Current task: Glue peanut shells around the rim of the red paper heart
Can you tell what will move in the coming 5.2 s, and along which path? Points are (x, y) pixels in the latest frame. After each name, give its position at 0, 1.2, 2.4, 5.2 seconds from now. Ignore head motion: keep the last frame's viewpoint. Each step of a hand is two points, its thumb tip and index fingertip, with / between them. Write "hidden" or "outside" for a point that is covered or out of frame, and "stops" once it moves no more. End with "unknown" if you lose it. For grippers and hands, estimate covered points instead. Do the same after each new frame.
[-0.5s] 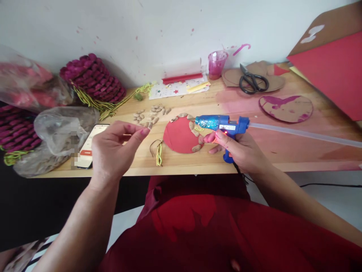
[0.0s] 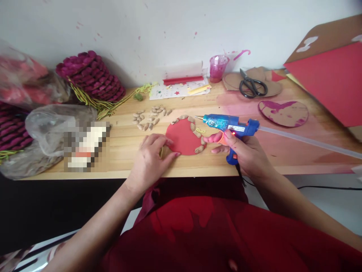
left hand: (176, 151)/(173, 146) (193, 146)/(200, 142) (194, 142)/(200, 142) (129, 114)/(133, 115)

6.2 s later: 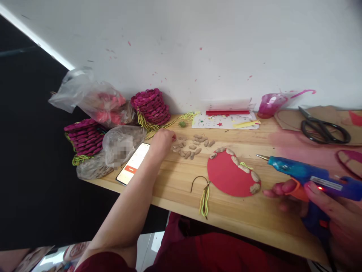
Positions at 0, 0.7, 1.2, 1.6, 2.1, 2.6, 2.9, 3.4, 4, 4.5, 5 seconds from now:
blue hot glue gun: hidden (359, 238) outside outside outside outside outside outside outside outside outside
peanut shell: hidden (220, 187) (243, 221) (246, 231) (245, 229) (242, 228) (242, 227) (243, 227) (241, 224) (235, 213) (237, 212)
left hand: (171, 139)/(176, 140) (223, 195)/(217, 191) (249, 234)/(239, 224) (252, 244)/(239, 227) (253, 244)/(238, 226) (250, 245)/(237, 226) (248, 241)/(236, 224) (249, 241)/(237, 223) (246, 236)/(234, 220) (241, 226)/(231, 214) (241, 227)/(229, 213)

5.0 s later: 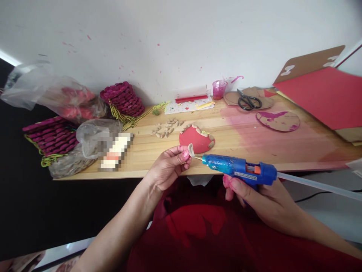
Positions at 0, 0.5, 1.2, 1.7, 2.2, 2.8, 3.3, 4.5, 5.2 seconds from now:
blue hot glue gun: (241, 169) (240, 169) (240, 169) (249, 143) (235, 128) (232, 130) stops
peanut shell: (191, 150) (191, 150) (190, 151) (195, 147) (204, 148) stops
left hand: (192, 154)/(189, 154) (192, 154)/(189, 154) (191, 155)/(188, 154) (196, 150)/(192, 149) (199, 146)/(203, 148) (202, 145)/(203, 149) (206, 145)/(204, 150) (202, 146)/(201, 148) (201, 147)/(202, 151)
right hand: (229, 180)/(229, 196) (227, 182)/(229, 194) (227, 181)/(228, 193) (237, 149)/(231, 157) (227, 130)/(222, 138) (223, 133)/(216, 136) (223, 135)/(217, 138) (223, 134)/(218, 141) (222, 136)/(214, 137)

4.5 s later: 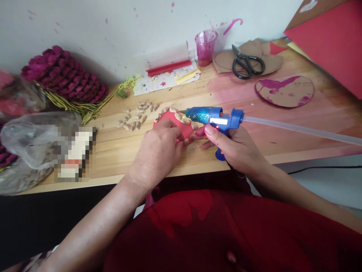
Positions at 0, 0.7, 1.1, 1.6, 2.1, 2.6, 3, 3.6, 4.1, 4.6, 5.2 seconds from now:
blue hot glue gun: (217, 119) (216, 119) (216, 120) (216, 119) (221, 116) (217, 117) (224, 115) (222, 117) (221, 116) (222, 117) (219, 116)
right hand: (203, 126)/(198, 135) (203, 127)/(194, 127) (202, 126)/(195, 129) (202, 127)/(195, 127) (206, 124)/(200, 127) (203, 125)/(196, 124) (210, 122)/(205, 129) (202, 124)/(200, 127) (201, 127)/(202, 129) (201, 126)/(202, 130) (199, 124)/(201, 127)

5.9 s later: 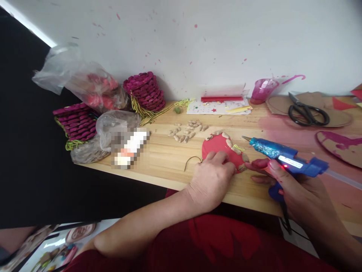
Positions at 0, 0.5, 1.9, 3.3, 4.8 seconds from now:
blue hot glue gun: (288, 158) (288, 158) (301, 158) hidden (297, 154)
left hand: (233, 169)/(230, 173) (233, 169)/(230, 173) (208, 165)/(211, 146) (191, 136)/(192, 137) (184, 140)/(185, 142)
right hand: (264, 159)/(257, 162) (265, 159)/(257, 163) (280, 157)/(267, 163) unknown

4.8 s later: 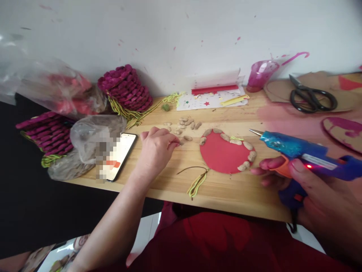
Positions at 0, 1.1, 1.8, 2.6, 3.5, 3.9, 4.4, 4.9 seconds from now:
blue hot glue gun: (308, 155) (350, 239) (357, 269) (347, 257) (331, 247) (321, 245) (319, 250) (319, 248)
peanut shell: hidden (225, 187) (222, 205) (218, 202) (217, 199) (212, 188) stops
left hand: (175, 142)/(176, 144) (229, 195)/(220, 189) (226, 219)/(217, 203) (221, 214)/(214, 200) (219, 210)/(211, 195) (214, 199)/(207, 189) (218, 200)/(209, 186) (217, 200)/(210, 188)
right hand: (284, 156)/(271, 165) (324, 251)/(288, 246) outside outside (303, 265)/(283, 270) (298, 268)/outside outside outside

